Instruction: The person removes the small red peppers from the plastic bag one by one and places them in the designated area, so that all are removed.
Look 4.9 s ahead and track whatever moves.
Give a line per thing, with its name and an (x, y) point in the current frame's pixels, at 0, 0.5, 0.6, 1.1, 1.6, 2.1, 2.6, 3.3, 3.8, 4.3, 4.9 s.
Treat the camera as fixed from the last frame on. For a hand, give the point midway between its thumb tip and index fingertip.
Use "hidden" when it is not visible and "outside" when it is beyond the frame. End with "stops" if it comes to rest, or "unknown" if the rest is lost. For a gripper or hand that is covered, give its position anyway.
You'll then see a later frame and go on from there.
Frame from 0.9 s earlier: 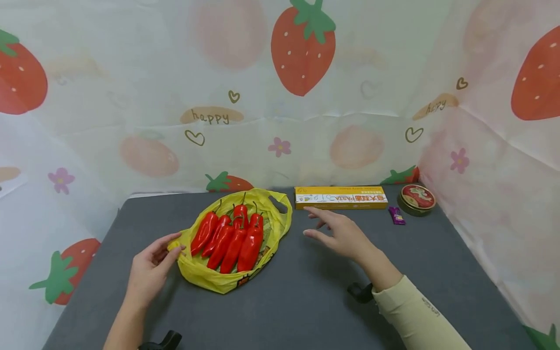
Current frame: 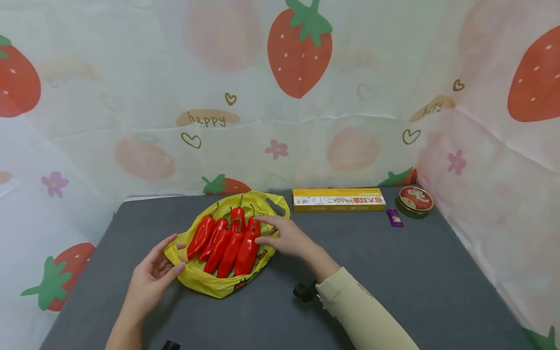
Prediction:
red pepper: (247, 253) (246, 252) (246, 253) (251, 248) (292, 231) (335, 232) (368, 236) (399, 254) (406, 259) (409, 264) (406, 264)
right hand: (253, 226) (246, 230) (245, 230) (249, 221) (283, 205) (321, 208) (352, 214) (376, 231) (381, 236) (385, 236) (364, 222)

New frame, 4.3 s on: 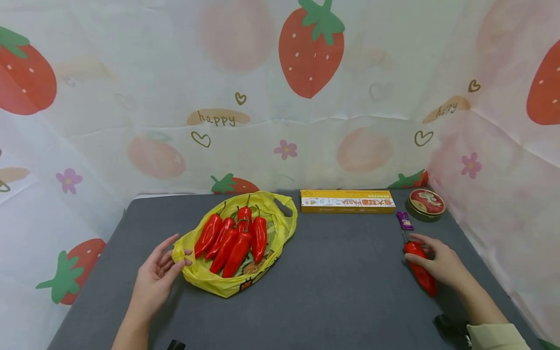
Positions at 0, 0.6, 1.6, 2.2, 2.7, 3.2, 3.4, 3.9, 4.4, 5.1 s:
red pepper: (259, 238) (259, 238) (259, 238) (259, 238) (259, 238) (259, 239) (260, 239) (263, 238) (271, 240) (301, 238)
right hand: (394, 239) (373, 225) (309, 218) (279, 213) (261, 211) (253, 217) (251, 220) (256, 220) (263, 222) (292, 219)

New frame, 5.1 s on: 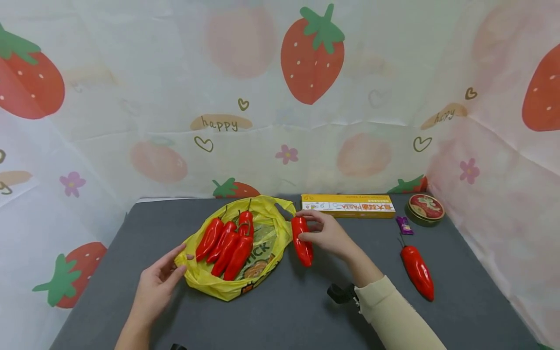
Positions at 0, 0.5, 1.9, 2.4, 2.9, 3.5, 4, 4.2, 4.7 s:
red pepper: (302, 241) (339, 247) (402, 270) stops
right hand: (293, 222) (328, 226) (383, 247) (382, 249) (384, 250) (379, 240) (343, 226) (328, 224) (299, 223)

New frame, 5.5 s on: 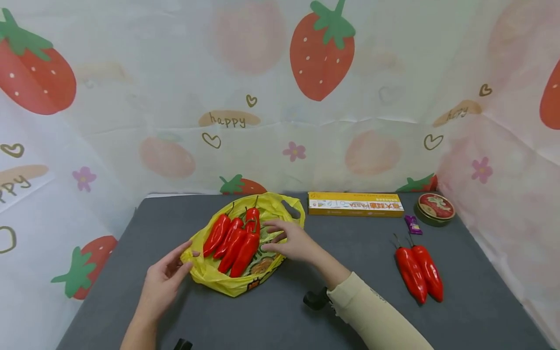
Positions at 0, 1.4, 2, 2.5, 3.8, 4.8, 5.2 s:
red pepper: (245, 254) (256, 246) (294, 241) (318, 243) (378, 256) (396, 272) (396, 275)
right hand: (260, 232) (259, 222) (284, 212) (304, 217) (360, 231) (373, 247) (374, 250)

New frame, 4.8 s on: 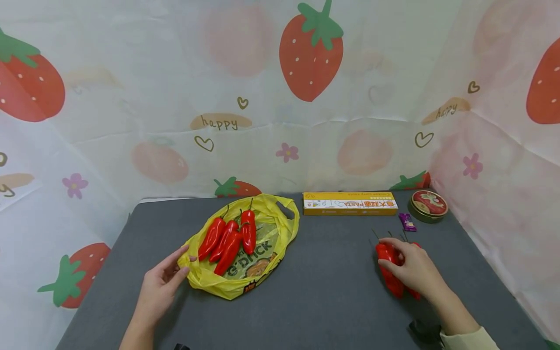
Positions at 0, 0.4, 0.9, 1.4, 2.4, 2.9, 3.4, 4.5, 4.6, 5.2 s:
red pepper: (248, 231) (248, 231) (248, 231) (248, 231) (248, 231) (248, 231) (247, 231) (263, 221) (265, 222) (280, 218)
right hand: (368, 245) (369, 248) (368, 243) (336, 228) (271, 207) (251, 204) (244, 214) (254, 208) (256, 208) (273, 202)

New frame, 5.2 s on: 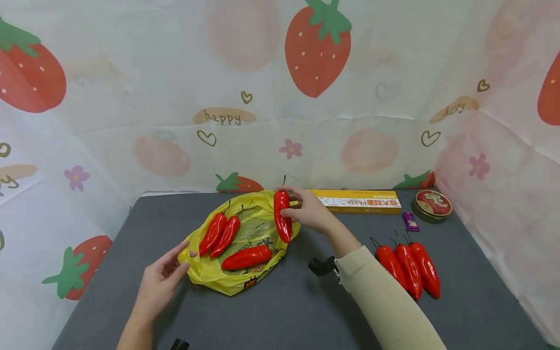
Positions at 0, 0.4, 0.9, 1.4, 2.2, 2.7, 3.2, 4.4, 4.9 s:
red pepper: (283, 216) (298, 220) (325, 230) (352, 252) (376, 270) (376, 274) (376, 275) stops
right hand: (275, 199) (288, 200) (313, 210) (338, 230) (359, 245) (358, 249) (358, 250) (342, 243) (308, 228)

